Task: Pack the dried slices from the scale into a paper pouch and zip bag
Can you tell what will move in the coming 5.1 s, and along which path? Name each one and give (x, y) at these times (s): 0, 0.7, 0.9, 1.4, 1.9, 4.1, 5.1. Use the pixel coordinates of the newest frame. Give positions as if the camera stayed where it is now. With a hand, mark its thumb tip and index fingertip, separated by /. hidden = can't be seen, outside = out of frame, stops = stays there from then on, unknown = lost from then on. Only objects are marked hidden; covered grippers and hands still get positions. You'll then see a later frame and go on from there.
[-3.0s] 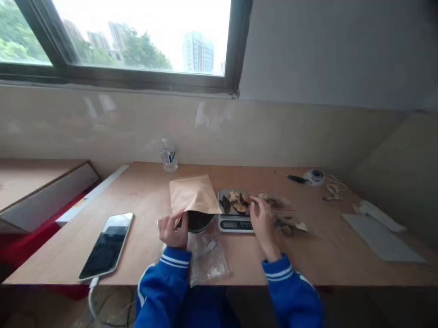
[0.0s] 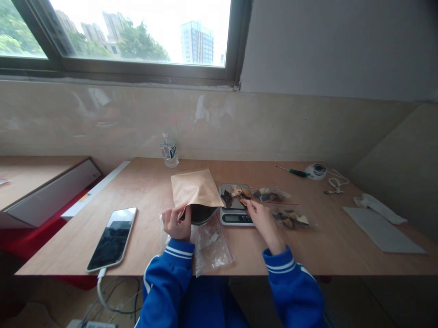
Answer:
oval tan dried slice: (245, 201) (261, 219) stops
right hand: (250, 203)/(246, 205) (267, 212)/(263, 208) (262, 222)/(255, 217) (230, 201)/(224, 195) (250, 201)/(243, 193) unknown

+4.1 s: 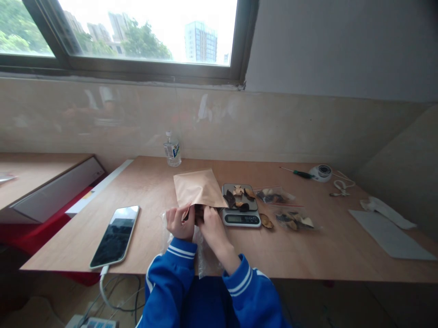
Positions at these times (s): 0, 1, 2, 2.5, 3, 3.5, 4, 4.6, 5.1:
kraft paper pouch: (199, 191) (198, 193) (198, 192) (198, 193) (198, 192) (198, 192) (198, 192) (197, 191) (191, 166)
left hand: (191, 206)/(190, 205) (191, 205)/(189, 204) (191, 205)/(190, 204) (191, 206)/(189, 204) (191, 206)/(190, 204) (192, 207)/(191, 206) (192, 207)/(192, 206) (188, 199)/(185, 199) (186, 164)/(174, 152)

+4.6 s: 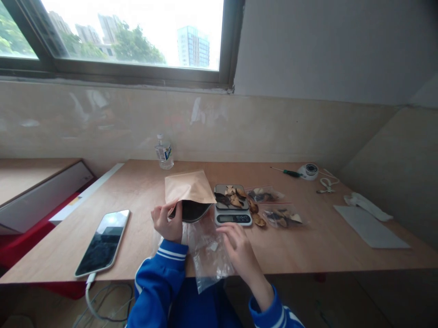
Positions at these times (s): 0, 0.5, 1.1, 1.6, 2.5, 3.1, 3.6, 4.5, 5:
kraft paper pouch: (189, 193) (182, 169) stops
clear zip bag: (211, 260) (211, 260) (220, 251) (216, 251) (200, 210) (188, 207) stops
bunch of dried slices: (231, 197) (231, 197) (231, 197) (231, 197) (231, 197) (228, 195) (230, 196) (207, 209) (203, 215)
left hand: (178, 200)/(175, 201) (176, 166)/(163, 154) (222, 241)/(216, 244) (214, 236)/(214, 246) (205, 210)/(205, 216) (189, 205)/(193, 213) (191, 204)/(195, 212) (198, 207)/(200, 216) (191, 205)/(196, 213)
right hand: (227, 235)/(217, 232) (254, 233)/(247, 234) (250, 235)/(242, 235) (233, 237)/(230, 233) (214, 208)/(216, 215) (229, 201)/(235, 187) (235, 196)/(237, 191) (206, 195)/(205, 191) (217, 189)/(218, 183)

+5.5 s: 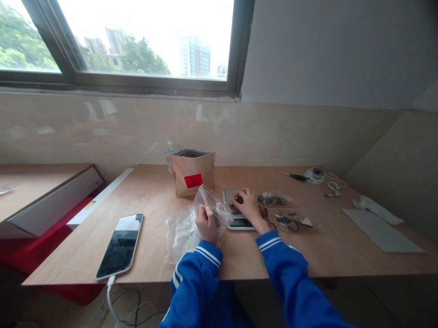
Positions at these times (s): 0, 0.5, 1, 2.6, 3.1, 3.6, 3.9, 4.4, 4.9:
clear zip bag: (214, 210) (214, 210) (212, 210) (205, 206) (202, 206) (217, 210) (233, 213) (240, 224) (243, 225)
bunch of dried slices: (217, 219) (217, 218) (217, 218) (213, 215) (209, 211) (221, 215) (235, 219) (240, 229) (243, 228)
left hand: (206, 208)/(210, 216) (207, 208)/(210, 216) (208, 208)/(211, 216) (202, 211)/(206, 215) (203, 207)/(209, 205) unknown
right hand: (232, 198)/(235, 198) (242, 191)/(242, 187) (216, 185)/(220, 181) (209, 198)/(202, 197) (204, 205)/(204, 192) (232, 203)/(225, 204) (254, 203)/(248, 205) (260, 218)/(254, 221) (266, 219)/(262, 218)

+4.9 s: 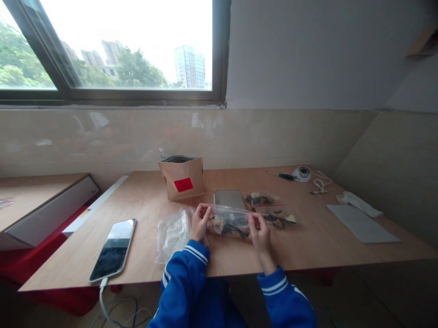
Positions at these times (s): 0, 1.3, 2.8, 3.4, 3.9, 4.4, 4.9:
bunch of dried slices: (229, 227) (232, 227) (231, 229) (231, 231) (231, 234) stops
left hand: (211, 207)/(210, 210) (215, 210)/(214, 212) (217, 212)/(215, 213) (220, 214)/(217, 215) (222, 216)/(220, 215) (223, 216)/(219, 218) (224, 218)/(224, 217)
right hand: (250, 217)/(248, 217) (257, 215)/(254, 213) (254, 215)/(251, 214) (249, 216)/(247, 215) (245, 217)/(243, 216) (244, 218)/(243, 218) (241, 220)/(239, 220)

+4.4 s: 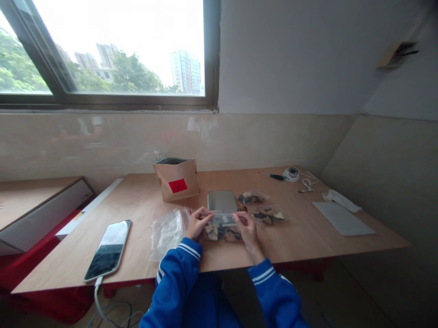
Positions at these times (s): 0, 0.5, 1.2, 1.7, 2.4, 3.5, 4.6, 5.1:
clear zip bag: (223, 228) (222, 229) (223, 229) (223, 229) (222, 230) (222, 232) (272, 205) (272, 205)
bunch of dried slices: (222, 232) (222, 233) (223, 233) (222, 234) (221, 234) (222, 237) (272, 209) (272, 209)
left hand: (214, 214)/(211, 216) (216, 216)/(216, 215) (218, 219)/(220, 216) (220, 219)/(221, 218) (220, 221)/(220, 220) (206, 207)/(211, 225) stops
right hand: (235, 216)/(234, 216) (231, 218)/(230, 217) (228, 220)/(226, 219) (228, 220)/(226, 221) (226, 221)/(224, 222) (236, 225)/(232, 225) (244, 211)/(242, 199) (244, 215)/(244, 216)

